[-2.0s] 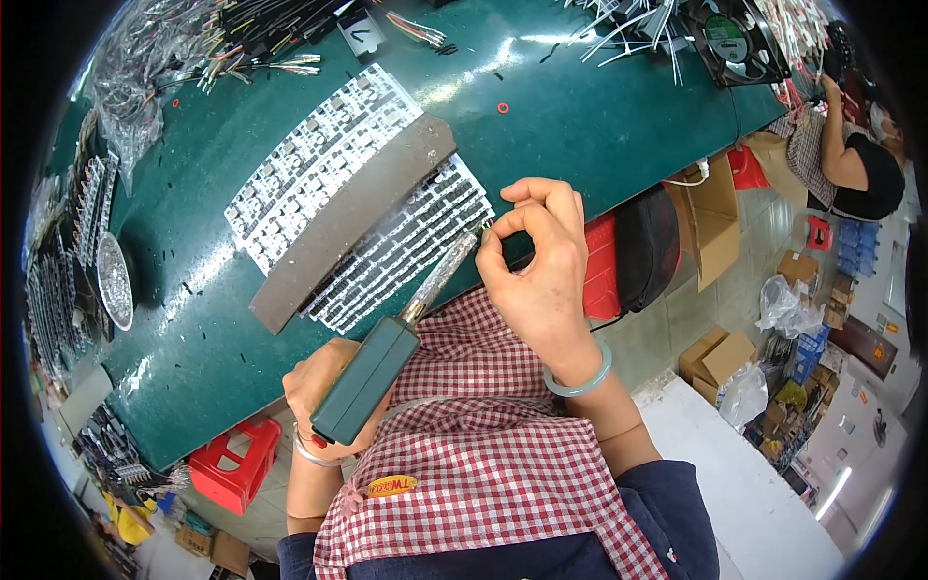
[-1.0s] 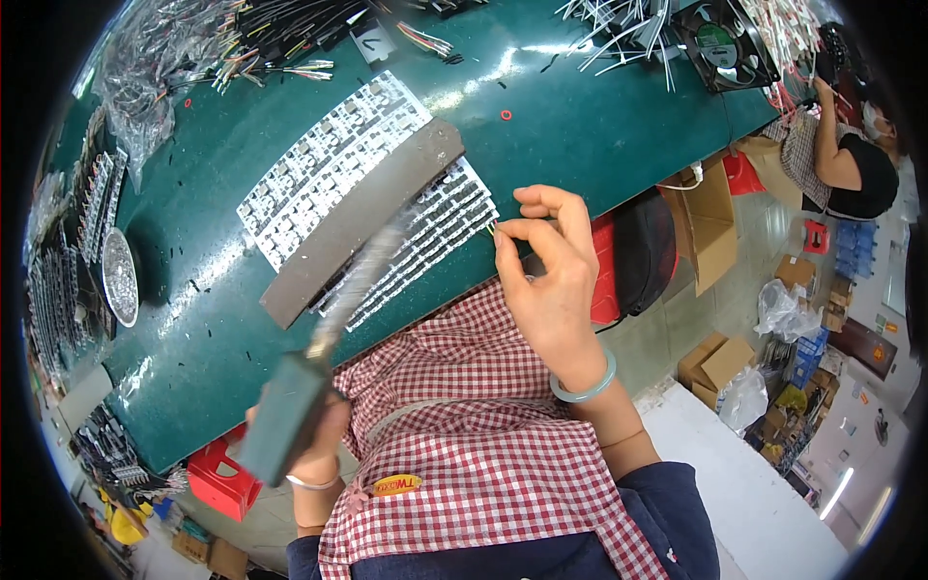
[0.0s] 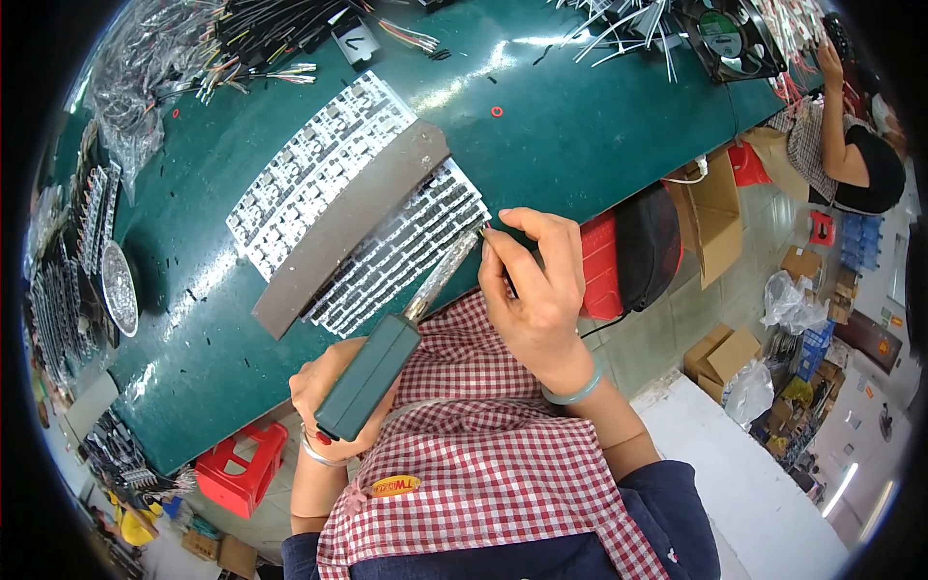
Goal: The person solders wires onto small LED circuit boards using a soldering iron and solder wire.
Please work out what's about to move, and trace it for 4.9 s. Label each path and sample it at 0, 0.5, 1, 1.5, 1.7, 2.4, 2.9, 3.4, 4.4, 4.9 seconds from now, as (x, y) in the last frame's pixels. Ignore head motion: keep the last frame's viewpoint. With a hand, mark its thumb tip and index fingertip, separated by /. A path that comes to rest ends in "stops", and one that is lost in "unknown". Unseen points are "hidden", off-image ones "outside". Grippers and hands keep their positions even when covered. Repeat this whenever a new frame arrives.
dark green soldering gun: (389, 345) (143, 485) (140, 417) (146, 421) (143, 424) (163, 420) (165, 416) (281, 413) (366, 364) (374, 357)
black cable with colored leads: hidden hidden hidden hidden hidden hidden outside (467, 254) (522, 273) (521, 276)
left hand: (386, 373)/(373, 345) (177, 459)/(158, 428) (170, 413)/(160, 401) (174, 415)/(164, 401) (172, 417)/(163, 401) (193, 414)/(174, 404) (199, 413)/(173, 398) (313, 413)/(299, 389) (380, 394)/(369, 376) (379, 384)/(364, 366)
right hand: (499, 246)/(497, 232) (496, 241)/(493, 231) (563, 206)/(572, 164) (597, 192)/(593, 156) (545, 180)/(553, 180) (491, 12)/(482, 7) outside (486, 256)/(471, 245) (490, 265)/(483, 246) (491, 269)/(484, 246)

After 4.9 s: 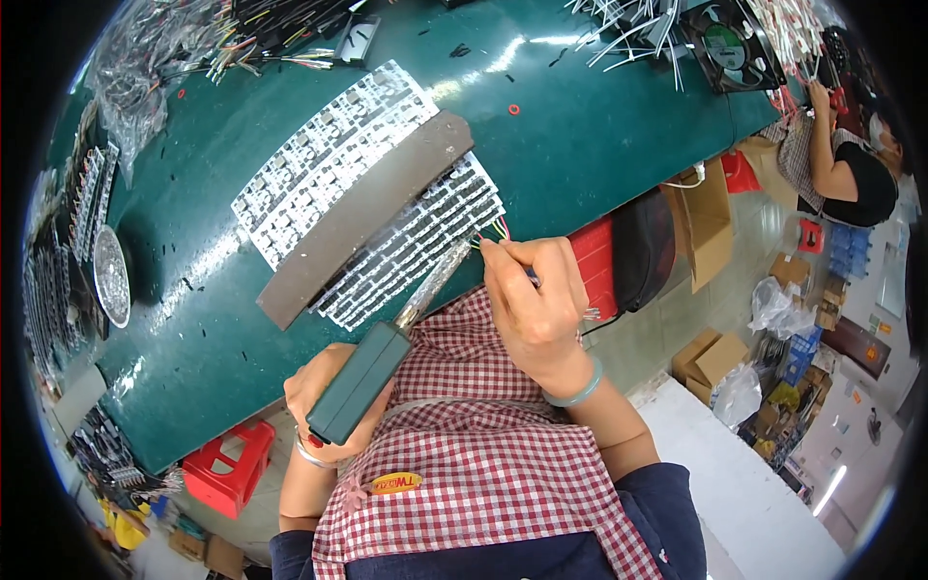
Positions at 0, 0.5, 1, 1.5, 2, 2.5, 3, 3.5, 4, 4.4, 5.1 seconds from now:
dark green soldering gun: (377, 351) (378, 350) (349, 366) (365, 360) (375, 352) (375, 352) (359, 364) (363, 362) stops
right hand: (498, 264)/(494, 240) (498, 258)/(491, 243) (496, 257)/(492, 242) (497, 260)/(489, 242) (494, 258)/(489, 244) (490, 253)/(490, 255) (495, 257)/(490, 244) (488, 258)/(486, 246) (485, 261)/(485, 254) (485, 260)/(483, 258) (484, 255)/(490, 267)

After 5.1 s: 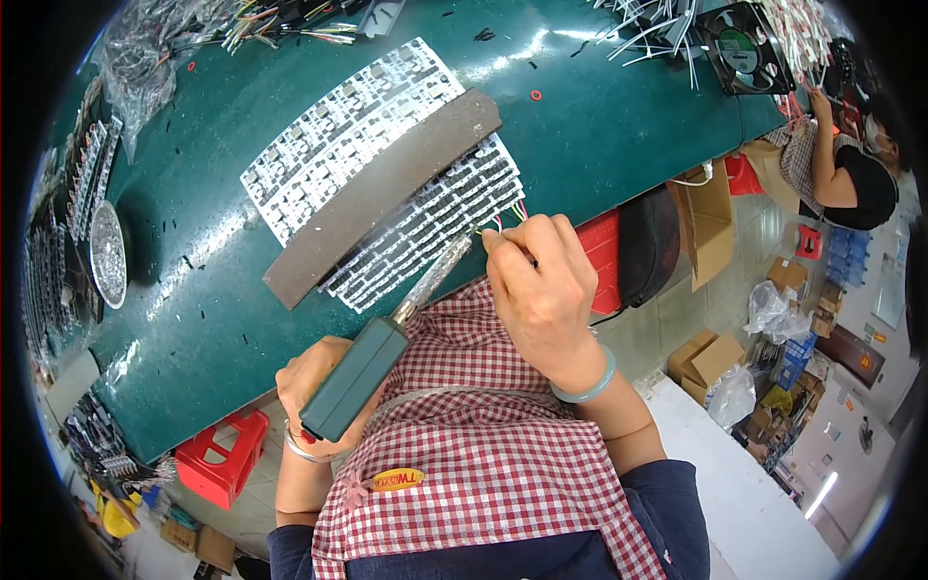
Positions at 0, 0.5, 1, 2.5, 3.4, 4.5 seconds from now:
dark green soldering gun: (374, 347) (342, 368) (351, 355) (371, 331) (106, 365) (374, 329)
left hand: (380, 376)/(362, 356) (364, 383)/(347, 361) (369, 378)/(350, 348) (375, 368)/(359, 349) (140, 377)/(128, 370) (377, 365)/(363, 343)
right hand: (498, 240)/(505, 252) (502, 243)/(501, 243) (495, 238)/(508, 232) stops

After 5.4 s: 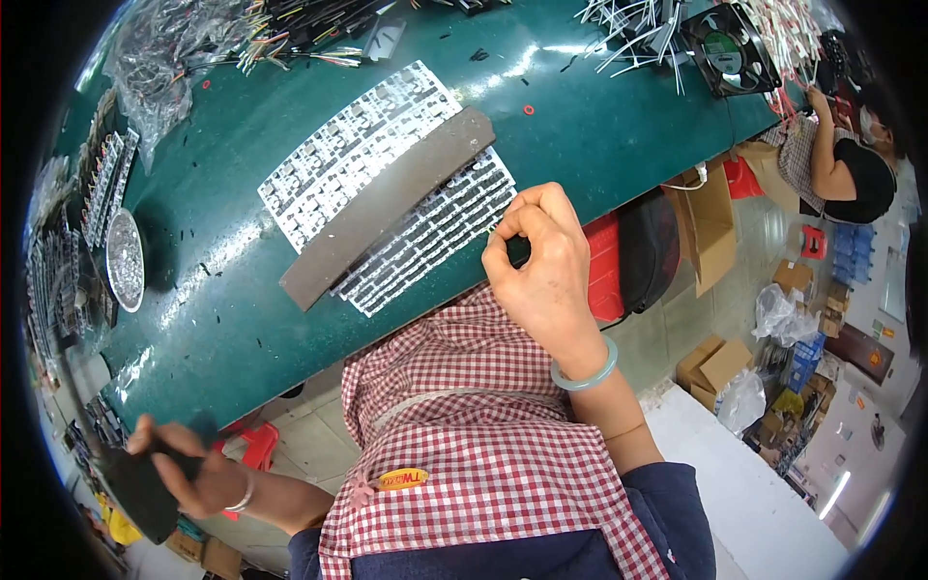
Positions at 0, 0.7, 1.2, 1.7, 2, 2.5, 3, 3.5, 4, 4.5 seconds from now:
dark green soldering gun: (119, 467) hidden (90, 400) (111, 400) (125, 393) (130, 381) (145, 385) (298, 382) (372, 354) (383, 349)
black cable with colored leads: (516, 257) (516, 254) (520, 252) (498, 226) stops
black cable with colored leads: hidden hidden hidden hidden outside (573, 86) (571, 120) (550, 267) stops
right hand: (503, 238)/(511, 242) (501, 237)/(509, 242) (505, 237)/(512, 235) (553, 73)/(551, 68) outside (597, 96)/(597, 78) (519, 105)/(517, 95) (500, 254)/(495, 245) (493, 255)/(488, 242) (497, 256)/(488, 245)

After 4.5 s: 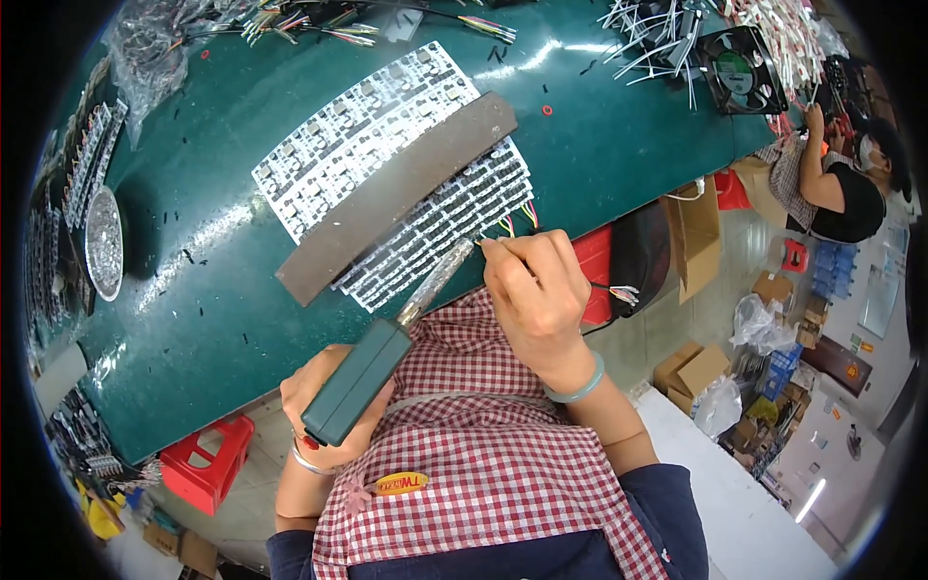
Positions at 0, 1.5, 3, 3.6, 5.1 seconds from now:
dark green soldering gun: (378, 348) (362, 365) (371, 362) (379, 363) (345, 368)
black cable with colored leads: (558, 275) (538, 273) (527, 274) hidden (515, 270)
left hand: (385, 384)/(375, 367) (372, 393)/(358, 366) (375, 391)/(360, 369) (378, 391)/(354, 375) (368, 391)/(347, 363)

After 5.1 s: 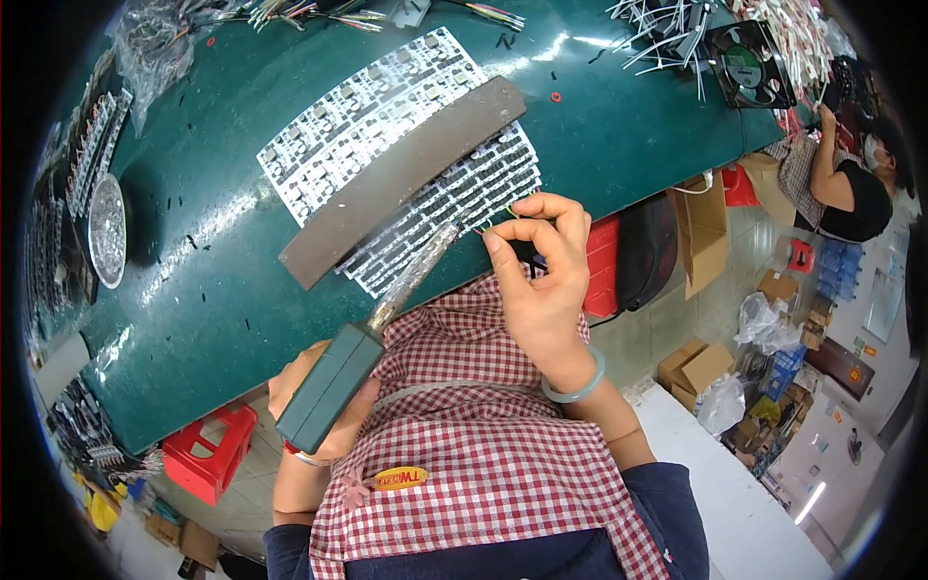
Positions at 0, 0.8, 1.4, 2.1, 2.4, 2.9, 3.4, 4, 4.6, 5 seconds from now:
dark green soldering gun: (348, 355) (364, 343) (360, 338) (366, 336) (373, 332) (379, 331) (382, 327) (345, 352) (361, 345) (369, 339)
left hand: (370, 379)/(350, 351) (377, 375)/(365, 348) (376, 367)/(360, 341) (378, 368)/(366, 343) (378, 368)/(368, 345) (378, 366)/(365, 348) (382, 366)/(365, 342) (367, 376)/(346, 344) (373, 376)/(360, 351) (375, 370)/(363, 347)

